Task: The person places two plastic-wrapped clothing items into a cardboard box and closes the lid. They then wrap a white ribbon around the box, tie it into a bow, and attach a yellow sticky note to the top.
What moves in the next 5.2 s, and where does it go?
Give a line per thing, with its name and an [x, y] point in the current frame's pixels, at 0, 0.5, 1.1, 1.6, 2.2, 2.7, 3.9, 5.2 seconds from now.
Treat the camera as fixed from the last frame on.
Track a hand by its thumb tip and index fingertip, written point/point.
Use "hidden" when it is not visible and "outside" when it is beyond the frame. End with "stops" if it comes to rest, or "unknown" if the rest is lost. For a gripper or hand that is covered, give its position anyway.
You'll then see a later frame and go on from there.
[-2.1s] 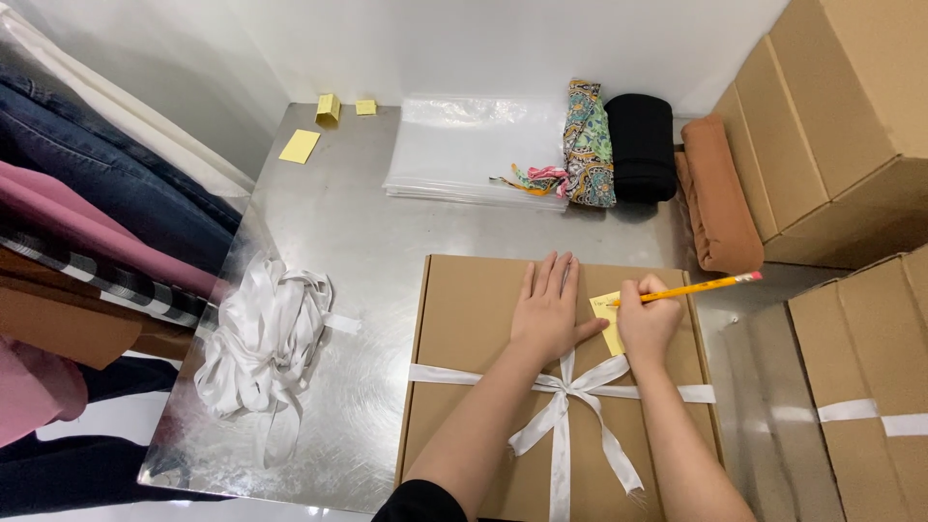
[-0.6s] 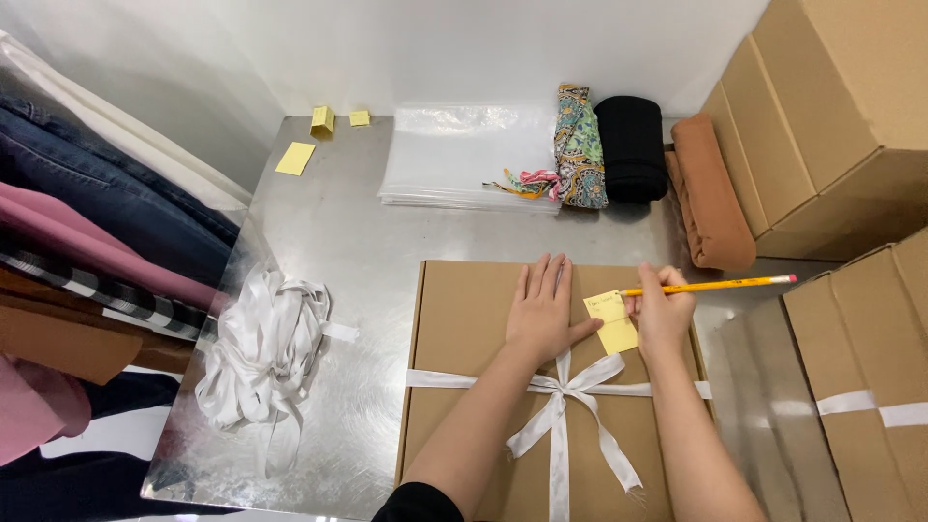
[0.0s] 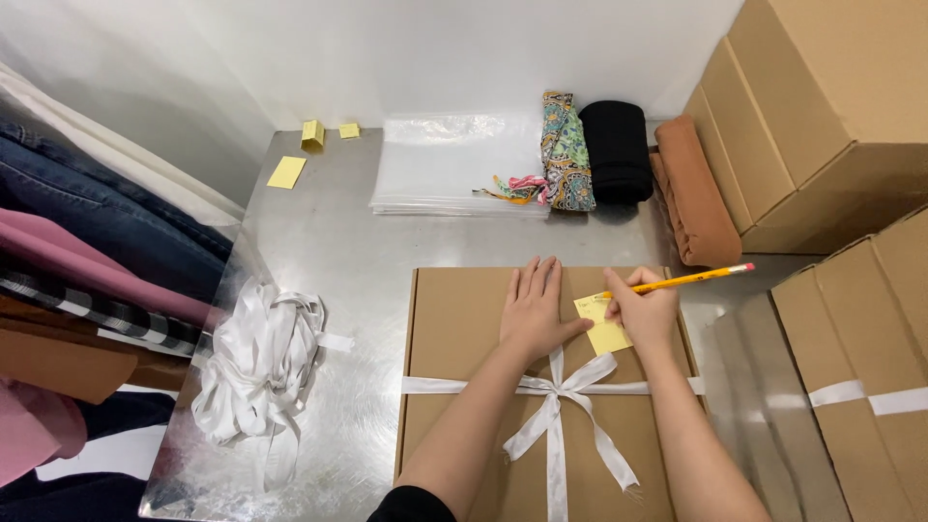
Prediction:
yellow pencil: [676, 281] [667, 280] [663, 280] [669, 280] [672, 284] [678, 286] [601, 275] [312, 395]
left hand: [592, 325]/[558, 264] [590, 325]/[557, 264] [589, 324]/[558, 263] [592, 324]/[559, 264] [591, 324]/[558, 264] [590, 325]/[558, 264] [577, 307]/[580, 306] [380, 356]/[369, 341]
right hand: [605, 271]/[620, 293] [613, 283]/[617, 303] [614, 289]/[616, 304] [617, 291]/[619, 306] [623, 292]/[622, 305] [629, 289]/[627, 303] [615, 273]/[616, 247] [622, 305]/[619, 294]

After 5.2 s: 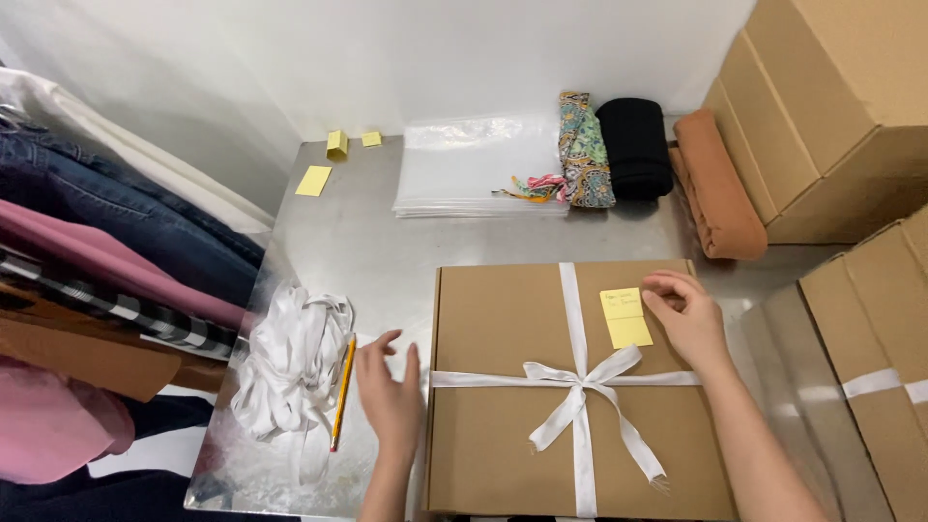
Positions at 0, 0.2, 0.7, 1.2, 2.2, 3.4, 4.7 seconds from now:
written yellow sticky note: [621, 304] [621, 304] [626, 298] [624, 281] [616, 276] [617, 273] [598, 290]
yellow sticky note pad: [628, 326] [628, 326] [628, 323] [628, 305] [606, 307] [588, 289] [528, 264]
left hand: [411, 349]/[401, 335] [547, 326]/[547, 320] [609, 318]/[613, 287] [613, 304]/[624, 282] [602, 296]/[615, 275] [610, 287]/[606, 288] [546, 248]/[532, 251]
right hand: [648, 295]/[644, 285] [645, 312]/[649, 301] [636, 319]/[652, 310] [641, 302]/[664, 267] [634, 287]/[627, 286] [625, 289]/[627, 294] [603, 305]/[608, 310]

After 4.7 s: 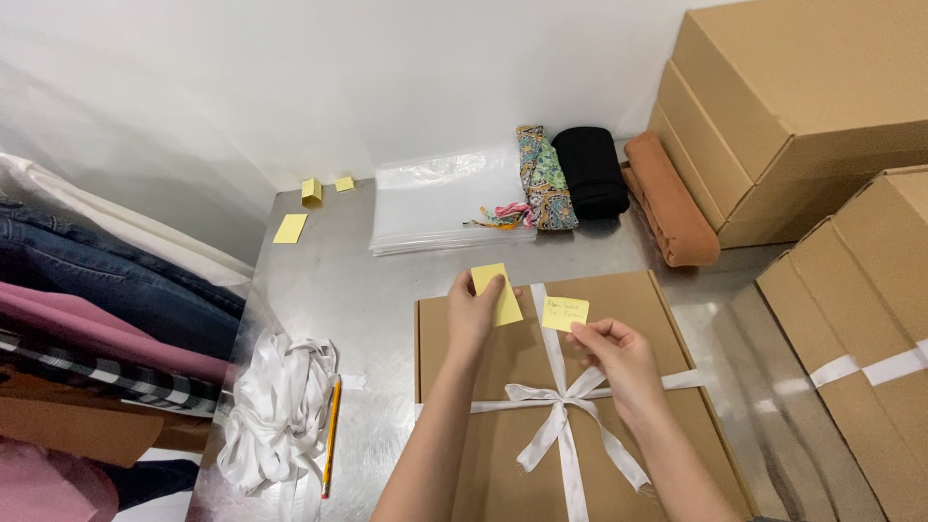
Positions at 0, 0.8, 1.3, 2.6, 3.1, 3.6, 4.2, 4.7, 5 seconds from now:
written yellow sticky note: [566, 313] [575, 325] [571, 330] stops
yellow sticky note pad: [497, 294] [533, 320] hidden [529, 322] hidden hidden [514, 338] [347, 412] [345, 442]
left hand: [512, 278]/[500, 282] [562, 348]/[545, 340] [553, 344]/[546, 345] [553, 344]/[550, 345] [545, 362]/[555, 341] [540, 353]/[551, 334] [520, 366]/[545, 335] [351, 408]/[292, 367] [345, 439]/[319, 402]
right hand: [570, 327]/[576, 332] [590, 330]/[594, 333] [589, 332]/[592, 334] [583, 330]/[588, 333] [584, 333]/[596, 337] [574, 317]/[593, 317] [578, 315]/[595, 311] [573, 314]/[600, 314] [554, 320]/[608, 301]

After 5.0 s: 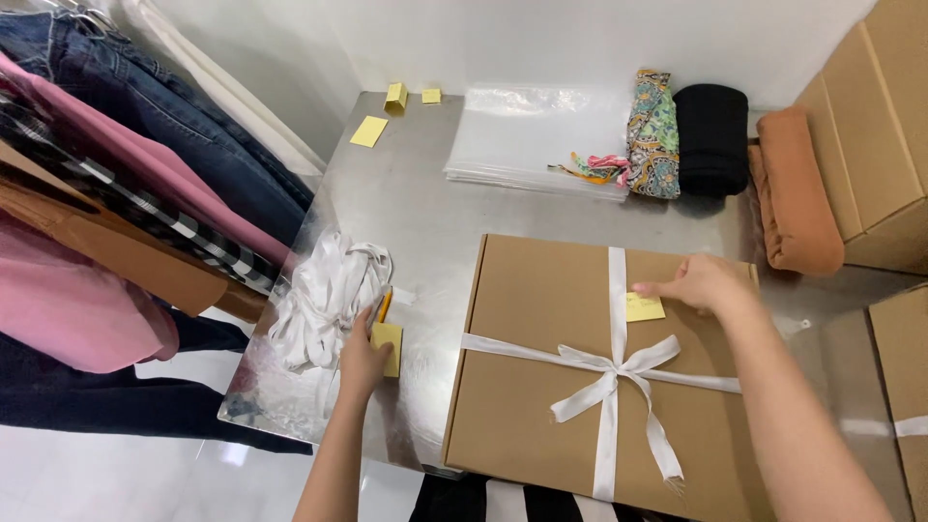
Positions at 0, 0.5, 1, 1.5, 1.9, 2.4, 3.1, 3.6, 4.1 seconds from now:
written yellow sticky note: [644, 306] [645, 308] [641, 305] [641, 306] [641, 306] [631, 284] [643, 280] [630, 310] [639, 321]
yellow sticky note pad: [386, 349] [402, 334] [395, 338] [395, 338] [395, 338] [395, 338] hidden hidden hidden
cardboard box with white ribbon bow: [612, 371] [612, 371] [612, 371] [610, 371] [610, 367] [600, 349] [611, 356] [601, 401] [607, 407]
left hand: [385, 346]/[367, 307] [397, 337]/[395, 305] [460, 328]/[452, 304] [463, 353]/[463, 337] [467, 360]/[489, 353] [463, 325]/[471, 321] [462, 429]/[454, 392] [458, 451]/[428, 404] [487, 462]/[443, 409]
right hand: [627, 289]/[697, 284] [626, 307]/[687, 278] [648, 305]/[686, 293] [685, 313]/[694, 304] [793, 459]/[759, 452] [762, 422]/[731, 418] [763, 396]/[740, 389] [723, 429]/[700, 416] [733, 427]/[712, 414]

